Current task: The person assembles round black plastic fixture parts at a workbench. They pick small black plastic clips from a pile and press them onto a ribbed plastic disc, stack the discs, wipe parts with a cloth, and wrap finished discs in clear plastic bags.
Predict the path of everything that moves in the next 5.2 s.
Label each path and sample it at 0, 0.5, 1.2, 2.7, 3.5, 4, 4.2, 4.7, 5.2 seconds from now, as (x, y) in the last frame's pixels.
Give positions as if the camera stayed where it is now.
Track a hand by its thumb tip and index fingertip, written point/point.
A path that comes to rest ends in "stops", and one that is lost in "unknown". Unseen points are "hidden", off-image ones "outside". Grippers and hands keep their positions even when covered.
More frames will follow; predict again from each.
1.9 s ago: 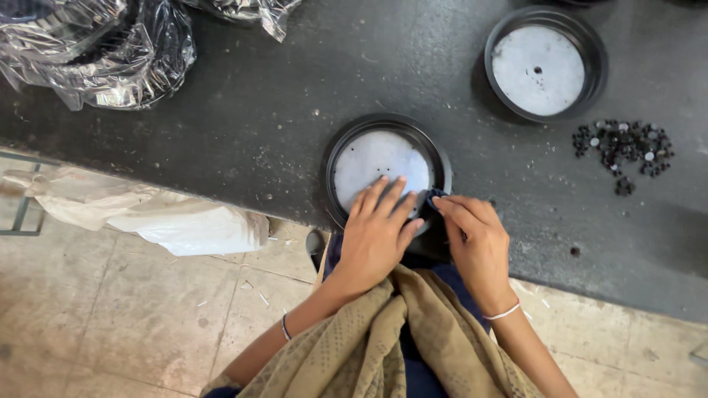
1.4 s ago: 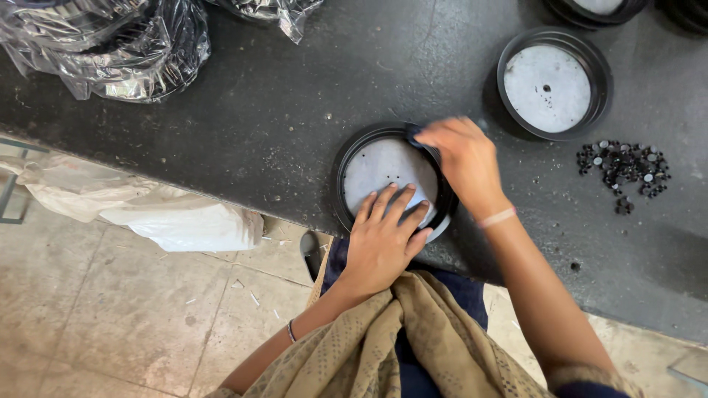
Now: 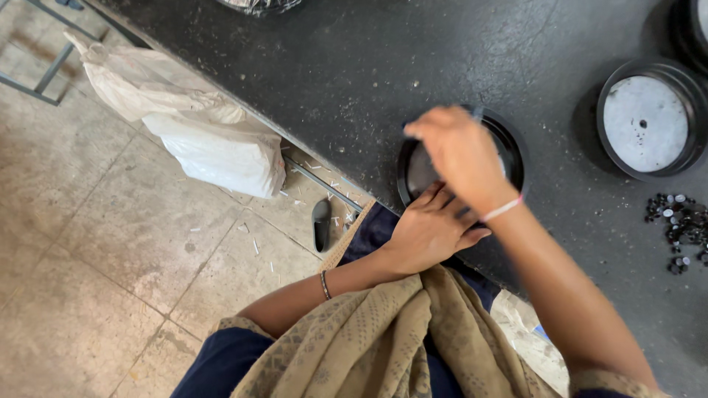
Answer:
round black ribbed disc with silver inside: (461, 169) (461, 171) (466, 167) (471, 183) (475, 182) (480, 185) (468, 180) (523, 203) (514, 194)
blue denim cloth: (418, 126) (409, 144) (395, 179) (487, 246) (481, 249) (625, 314) outside outside outside
left hand: (481, 232)/(471, 211) (478, 233)/(471, 211) (472, 234)/(474, 218) (394, 184)/(394, 187) (479, 202)/(472, 191) (438, 239)/(447, 207) (433, 237)/(452, 229) (529, 139)/(540, 132) (548, 115)/(519, 125)
right hand: (422, 144)/(408, 137) (415, 166)/(404, 157) (412, 187)/(399, 183) (488, 277)/(464, 260) (497, 254)/(486, 239) (643, 324)/(636, 311) outside (647, 235)/(653, 233) (632, 233)/(636, 231)

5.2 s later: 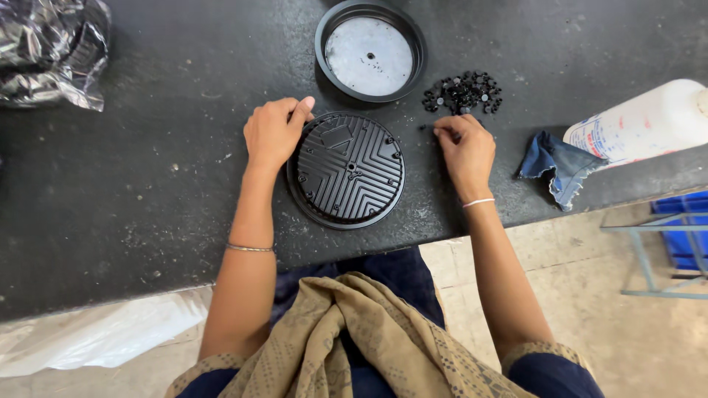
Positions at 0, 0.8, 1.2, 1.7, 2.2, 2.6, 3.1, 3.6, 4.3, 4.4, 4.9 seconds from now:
round black ribbed disc with silver inside: (347, 168) (342, 169) (339, 171) (335, 171) (336, 172) (328, 175) (331, 172) (333, 167) (339, 170) (343, 169) outside
small black plastic clip: hidden (421, 131) (355, 164) (351, 165) (351, 165) (355, 161) (360, 164) hidden hidden hidden hidden
left hand: (310, 99)/(304, 118) (307, 102)/(305, 121) (309, 102)/(307, 120) (312, 101)/(310, 121) (313, 101)/(312, 120) (312, 100)/(310, 120) (311, 101)/(309, 119) (314, 102)/(308, 118) (318, 116)/(316, 113) (316, 114)/(317, 107) (214, 60)/(227, 51)
right hand: (439, 128)/(441, 124) (423, 134)/(427, 126) (364, 168)/(361, 156) (358, 170)/(354, 158) (357, 170)/(353, 160) (362, 154)/(355, 106) (364, 166)/(338, 106) (360, 166)/(325, 108) (409, 131)/(404, 121) (414, 146)/(401, 143) outside

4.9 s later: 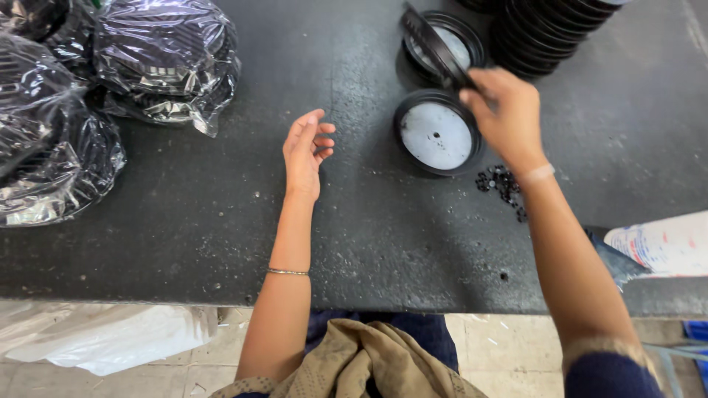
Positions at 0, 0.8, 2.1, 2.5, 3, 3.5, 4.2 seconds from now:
round black ribbed disc with silver inside: (437, 134) (437, 134) (408, 201) (408, 198) (472, 26) (455, 32) (457, 37)
left hand: (313, 117)/(322, 112) (327, 119)/(339, 119) (347, 134)/(386, 160) (342, 129)/(380, 144) (322, 116)/(354, 119) (335, 116)/(364, 119) (255, 106)/(232, 104)
right hand: (465, 98)/(468, 81) (442, 70)/(441, 64) (468, 191)/(452, 191) (467, 179)/(448, 180) (460, 49)/(463, 41) (440, 54)/(448, 51) (418, 130)/(417, 125)

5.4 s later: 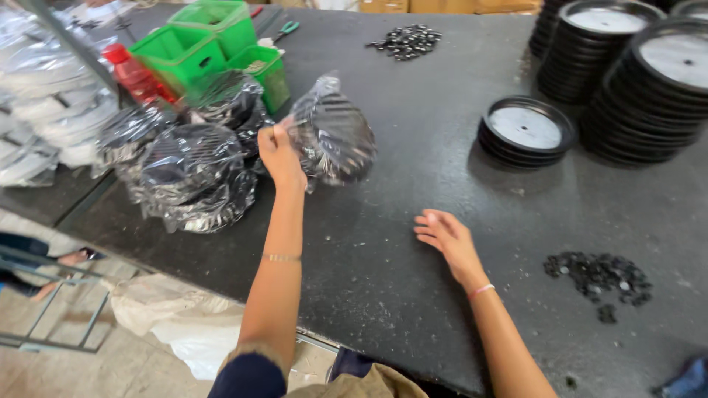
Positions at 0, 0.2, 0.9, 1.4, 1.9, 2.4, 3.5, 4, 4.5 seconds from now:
round black ribbed disc: (332, 137) (393, 191) (433, 256) (389, 263) (385, 268) (350, 253) (387, 261) (396, 247) (396, 242)
clear plastic bag: (330, 130) (391, 183) (427, 255) (384, 261) (379, 263) (351, 235) (387, 254) (417, 240) (415, 231)
left hand: (277, 119)/(283, 126) (324, 166)/(331, 167) (405, 246)/(400, 219) (403, 242)/(398, 231) (389, 241)/(389, 238) (321, 198)/(322, 201) (402, 217)/(400, 218) (413, 197)/(409, 200) (351, 198)/(347, 203)
right hand: (433, 216)/(425, 210) (450, 211)/(425, 204) (470, 246)/(450, 206) (414, 253)/(407, 225) (404, 254)/(407, 247) (443, 227)/(446, 224) (421, 261)/(418, 238) (468, 241)/(454, 243) (444, 222)/(448, 223)

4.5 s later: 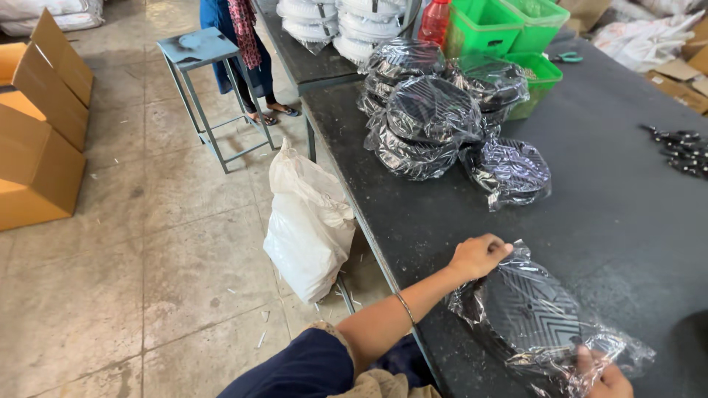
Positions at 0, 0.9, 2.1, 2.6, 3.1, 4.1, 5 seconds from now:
round black ribbed disc: (529, 318) (518, 309) (572, 321) stops
clear plastic bag: (542, 323) (513, 307) (495, 305) (474, 257) (461, 259) hidden hidden
left hand: (515, 245)/(502, 244) (474, 228)/(481, 232) (469, 294)/(475, 284) (447, 247)/(462, 232) (443, 242)/(451, 238) outside (447, 343)/(461, 341)
right hand: (577, 342)/(577, 346) (608, 358)/(594, 354) (570, 332)/(596, 320) unknown

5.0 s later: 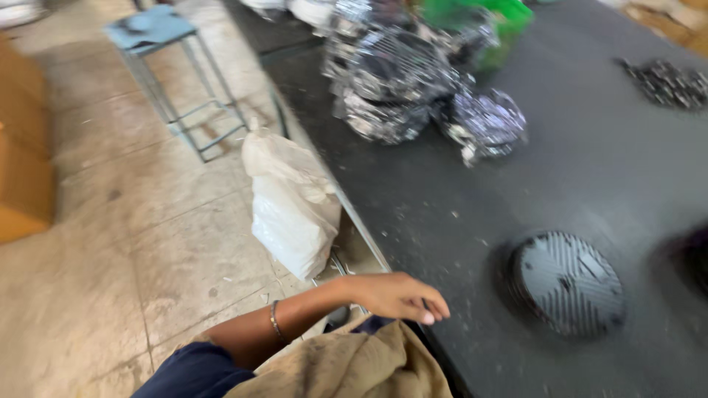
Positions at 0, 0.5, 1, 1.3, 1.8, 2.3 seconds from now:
round black ribbed disc: (566, 284) (566, 284) (542, 278) (533, 277) (515, 303) (518, 307)
left hand: (430, 319)/(445, 314) (472, 250)/(479, 253) (556, 218)/(566, 222) (539, 236)/(554, 232) (531, 249)/(526, 252) (529, 230)/(530, 232)

